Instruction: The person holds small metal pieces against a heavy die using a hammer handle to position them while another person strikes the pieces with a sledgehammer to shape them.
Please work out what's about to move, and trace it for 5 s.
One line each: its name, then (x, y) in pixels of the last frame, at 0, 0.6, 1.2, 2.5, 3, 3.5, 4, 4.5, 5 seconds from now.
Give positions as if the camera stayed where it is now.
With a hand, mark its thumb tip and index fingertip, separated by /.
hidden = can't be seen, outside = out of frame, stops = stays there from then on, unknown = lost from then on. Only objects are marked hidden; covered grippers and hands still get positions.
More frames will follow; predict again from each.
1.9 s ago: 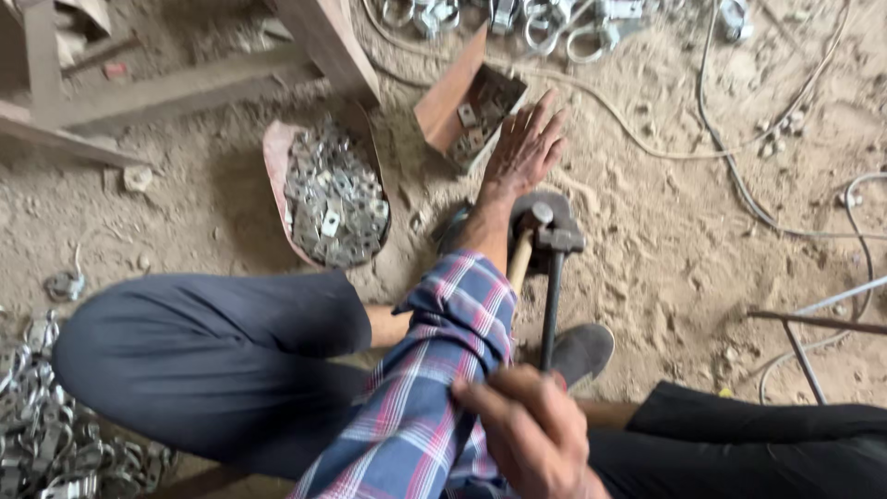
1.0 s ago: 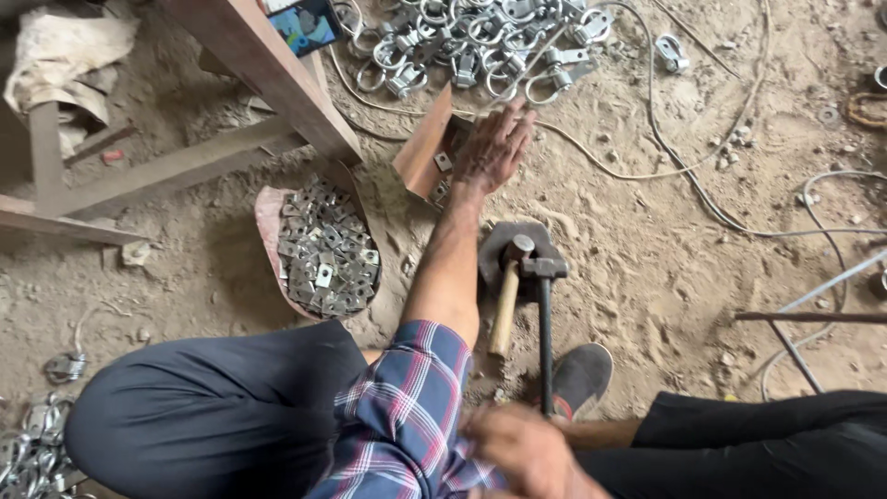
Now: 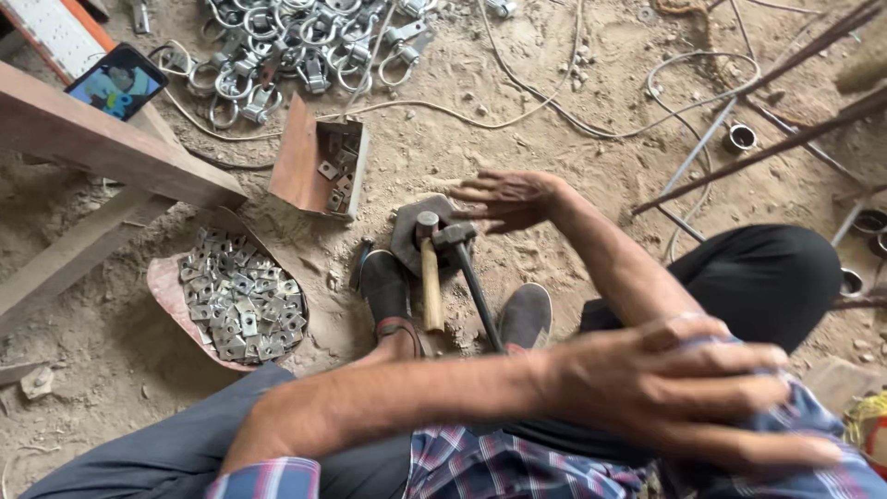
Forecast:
left hand: (736, 452)/(817, 457) (411, 281)/(441, 229) (418, 310)/(467, 302) (404, 239)/(431, 214) (428, 247)/(454, 222) (431, 255)/(457, 235) (430, 260)/(455, 242) stops
right hand: (483, 233)/(446, 207) (460, 279)/(427, 253) (410, 316)/(377, 300) (433, 239)/(402, 243) (456, 237)/(420, 259) (441, 262)/(414, 261) (449, 258)/(417, 254) (450, 252)/(419, 256) (446, 252)/(416, 243)

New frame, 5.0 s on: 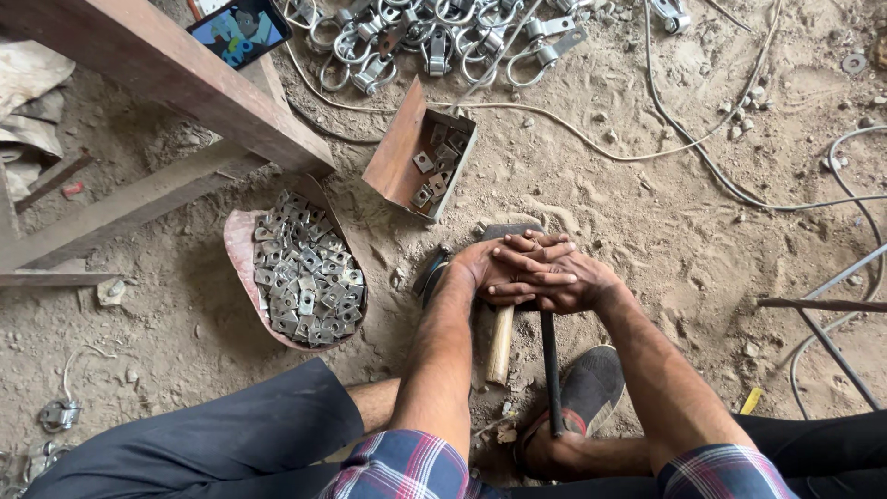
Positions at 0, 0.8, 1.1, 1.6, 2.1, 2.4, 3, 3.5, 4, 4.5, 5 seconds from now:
left hand: (504, 284)/(533, 273) (503, 283)/(530, 273) (504, 283)/(530, 272) (504, 282)/(526, 270) (505, 284)/(527, 273) (508, 285)/(529, 275) (508, 291)/(527, 280) (505, 296)/(522, 284) (530, 270)/(535, 246) (308, 269)/(288, 255) (299, 270)/(275, 255)
right hand: (528, 296)/(497, 279) (526, 295)/(495, 275) (527, 293)/(494, 285) (532, 299)/(498, 292) (528, 304)/(498, 295) (523, 303)/(495, 293) (523, 304)/(494, 291) (520, 306)/(495, 276) (521, 293)/(479, 260) (508, 364)/(519, 316) (507, 355)/(517, 317)

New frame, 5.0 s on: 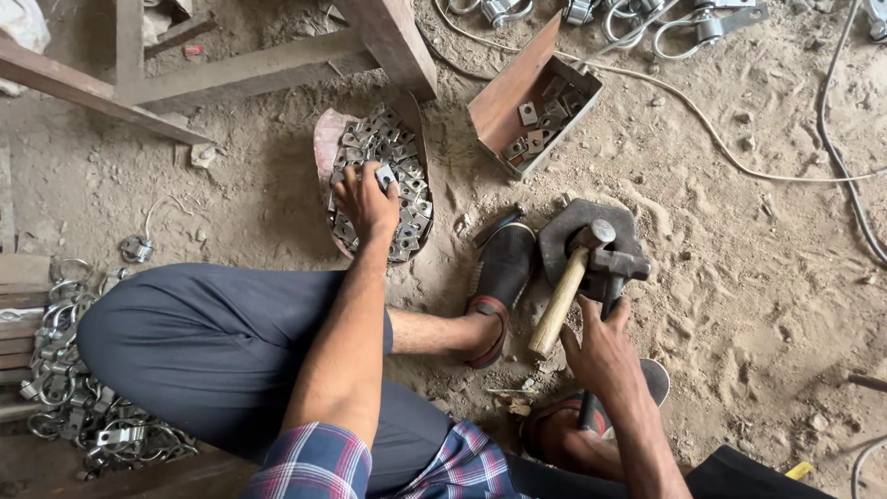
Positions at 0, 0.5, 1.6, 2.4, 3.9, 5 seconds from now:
small metal plate with a hole: (385, 176) hidden (581, 204) stops
left hand: (394, 190)/(378, 170) (411, 191)/(401, 173) (573, 206)/(570, 209) (570, 214)/(573, 202) (567, 209)/(576, 191) (580, 210)/(583, 195)
right hand: (565, 326)/(586, 294) (567, 324)/(589, 299) (567, 318)/(589, 287) (567, 314)/(591, 286) stops

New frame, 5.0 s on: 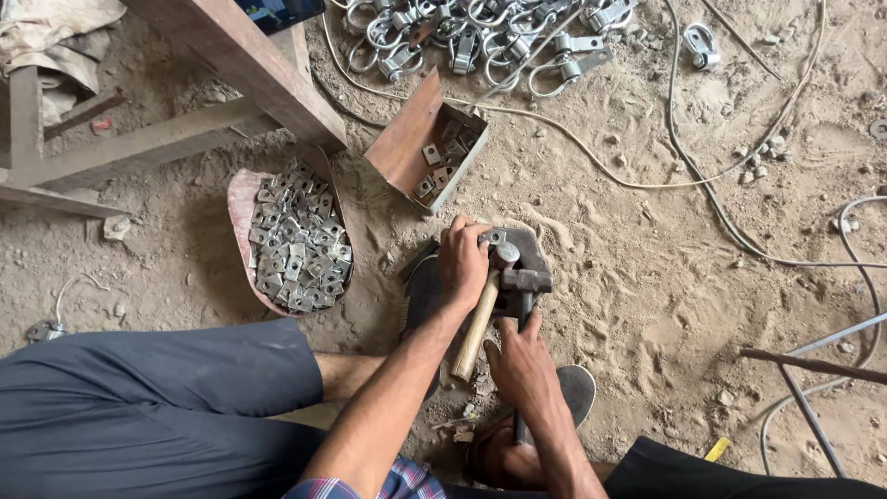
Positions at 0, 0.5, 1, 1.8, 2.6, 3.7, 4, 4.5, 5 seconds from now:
wooden-handled hammer: (486, 298) (486, 298) (484, 293) (476, 290) (484, 269) (502, 252) (496, 253) (496, 254) (503, 251)
black-handled sledgehammer: (525, 315) (525, 315) (521, 320) (519, 315) (521, 317) (569, 268) (657, 199) (545, 246) (565, 223)
left hand: (488, 245)/(487, 231) (489, 246)/(489, 226) (483, 287)/(466, 290) (489, 309)/(476, 325) (499, 286)/(487, 294) (513, 275)/(498, 276) (506, 276)/(493, 271) (505, 276)/(496, 272) (518, 273)/(502, 270)
right hand: (488, 344)/(503, 324) (492, 342)/(505, 322) (511, 331)/(541, 328) (525, 337)/(536, 324) (521, 338)/(534, 332) (571, 300)/(563, 309) (586, 283)/(587, 277) (535, 280)/(542, 284) (558, 269)/(547, 279)

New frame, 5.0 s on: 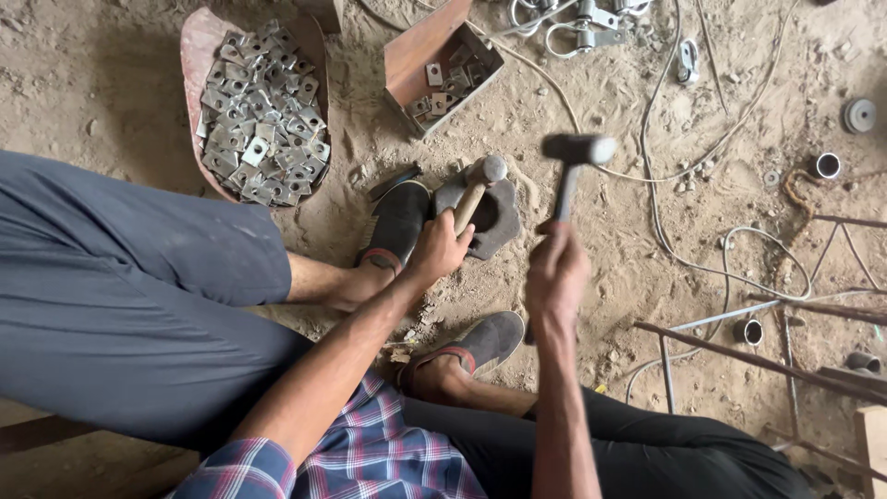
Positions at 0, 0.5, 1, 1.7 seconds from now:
wooden-handled hammer: (471, 200) (474, 198) (461, 186) (461, 182)
black-handled sledgehammer: (567, 189) (548, 185) (566, 203) (590, 205)
right hand: (559, 228)/(536, 236) (541, 225)/(531, 235) (567, 227)/(539, 245) (586, 227)/(553, 240)

